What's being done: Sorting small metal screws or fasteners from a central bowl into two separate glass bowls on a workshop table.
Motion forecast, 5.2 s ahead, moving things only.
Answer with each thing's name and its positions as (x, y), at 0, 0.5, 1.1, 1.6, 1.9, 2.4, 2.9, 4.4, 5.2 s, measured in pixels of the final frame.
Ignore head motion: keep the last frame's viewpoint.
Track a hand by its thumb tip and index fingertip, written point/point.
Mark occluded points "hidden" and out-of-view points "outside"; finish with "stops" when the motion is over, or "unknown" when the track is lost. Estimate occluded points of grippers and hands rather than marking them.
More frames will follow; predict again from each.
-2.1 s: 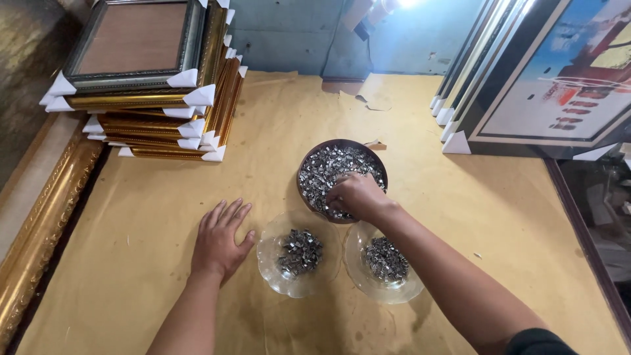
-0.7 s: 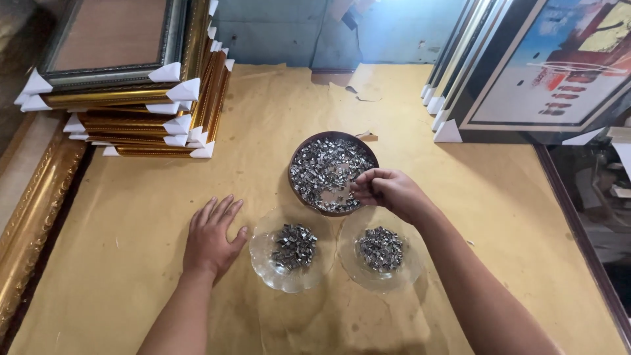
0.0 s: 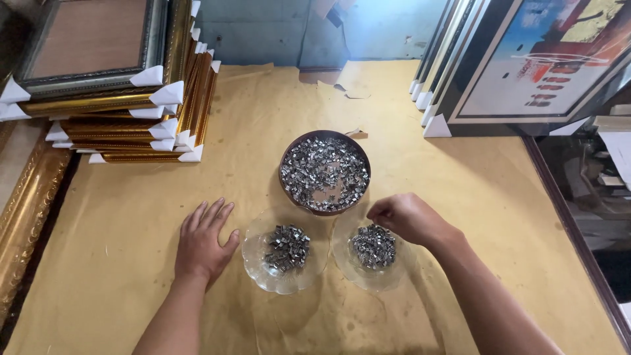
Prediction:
right hand: (375, 221)/(370, 221) (341, 199)/(334, 197) (336, 191)/(334, 188) (334, 195)/(336, 191) (327, 198)/(326, 191) (329, 187)/(329, 179) (322, 191)/(324, 192) (319, 194)/(320, 188) (302, 203)/(303, 196)

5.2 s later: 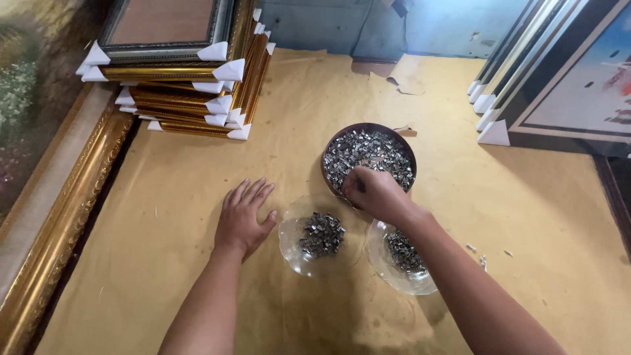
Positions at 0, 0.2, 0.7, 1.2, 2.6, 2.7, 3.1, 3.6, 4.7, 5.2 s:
pinch of small metal fasteners: hidden hidden hidden hidden (408, 204) (418, 219) hidden hidden hidden hidden
right hand: (345, 195)/(346, 188) (347, 192)/(337, 190) (360, 181)/(356, 170) (375, 178)/(371, 172) (412, 208)/(406, 199) (426, 227)/(415, 214) (444, 229)/(432, 213) (381, 186)/(378, 183) (371, 187)/(369, 184) (363, 201)/(362, 198)

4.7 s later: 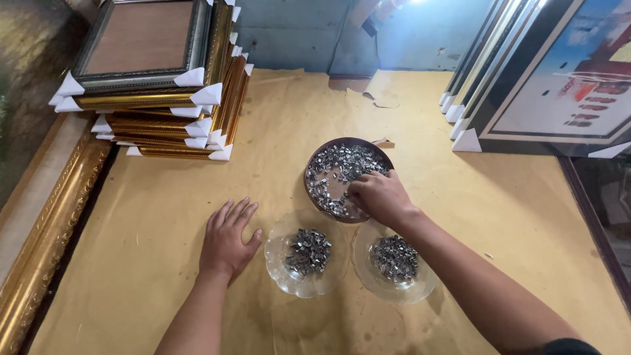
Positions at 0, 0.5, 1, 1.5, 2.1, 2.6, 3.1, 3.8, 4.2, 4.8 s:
pinch of small metal fasteners: hidden hidden (374, 200) (397, 223) hidden hidden hidden hidden hidden hidden
right hand: (354, 200)/(352, 197) (347, 214)/(346, 210) (376, 205)/(378, 202) (402, 230)/(396, 225) (349, 209)/(352, 208) (334, 195)/(324, 198) (339, 183)/(335, 181) (344, 197)/(340, 196) (341, 197)/(340, 193) (340, 183)/(335, 180)

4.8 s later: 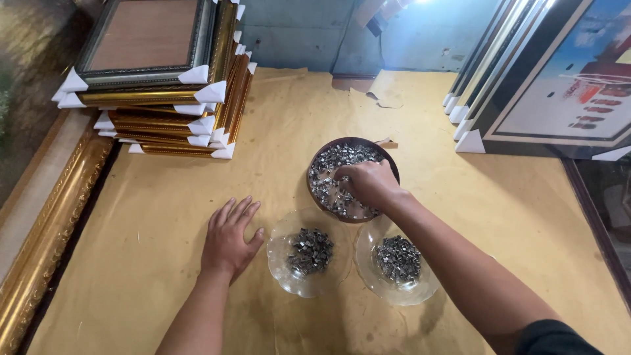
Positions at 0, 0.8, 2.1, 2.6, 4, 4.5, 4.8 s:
right hand: (343, 183)/(338, 180) (339, 193)/(338, 189) (396, 193)/(388, 179) (337, 201)/(320, 180) (382, 156)/(372, 154) (370, 161)/(363, 169) (359, 171)/(357, 171)

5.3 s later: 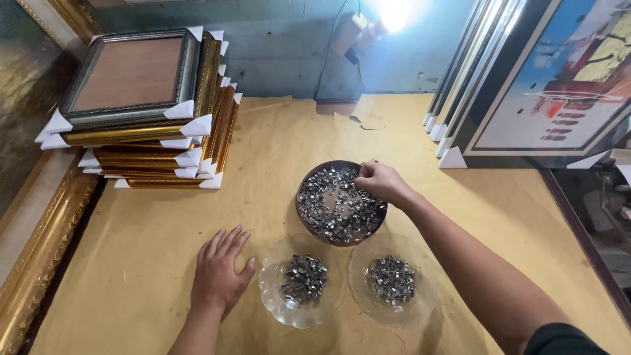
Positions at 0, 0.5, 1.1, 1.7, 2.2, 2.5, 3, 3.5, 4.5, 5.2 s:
right hand: (359, 184)/(364, 184) (360, 198)/(360, 196) (354, 188)/(358, 185) (344, 201)/(348, 201) (330, 185)/(334, 190) (329, 193)/(330, 194) (335, 187)/(337, 180) (343, 184)/(339, 187) (411, 215)/(393, 219) (380, 231)/(372, 223)

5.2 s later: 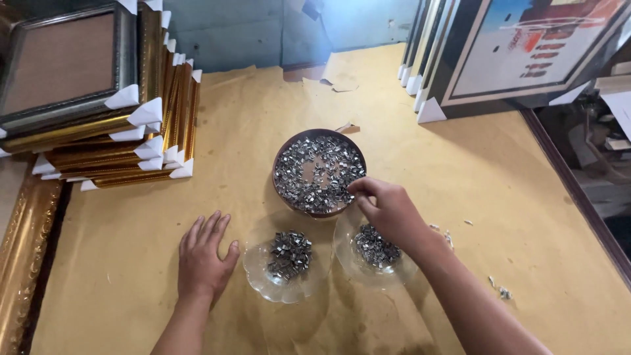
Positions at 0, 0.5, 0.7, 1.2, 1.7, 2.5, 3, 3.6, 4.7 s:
pinch of small metal fasteners: hidden hidden hidden hidden hidden hidden (315, 185) (330, 173) (291, 213)
right hand: (356, 198)/(348, 191) (332, 154)/(317, 156) (320, 180)/(312, 180) (324, 180)/(322, 181) (311, 204)/(308, 196) (322, 182)/(323, 184) (316, 186)/(315, 185) (331, 164)/(323, 175) (315, 216)/(298, 212)

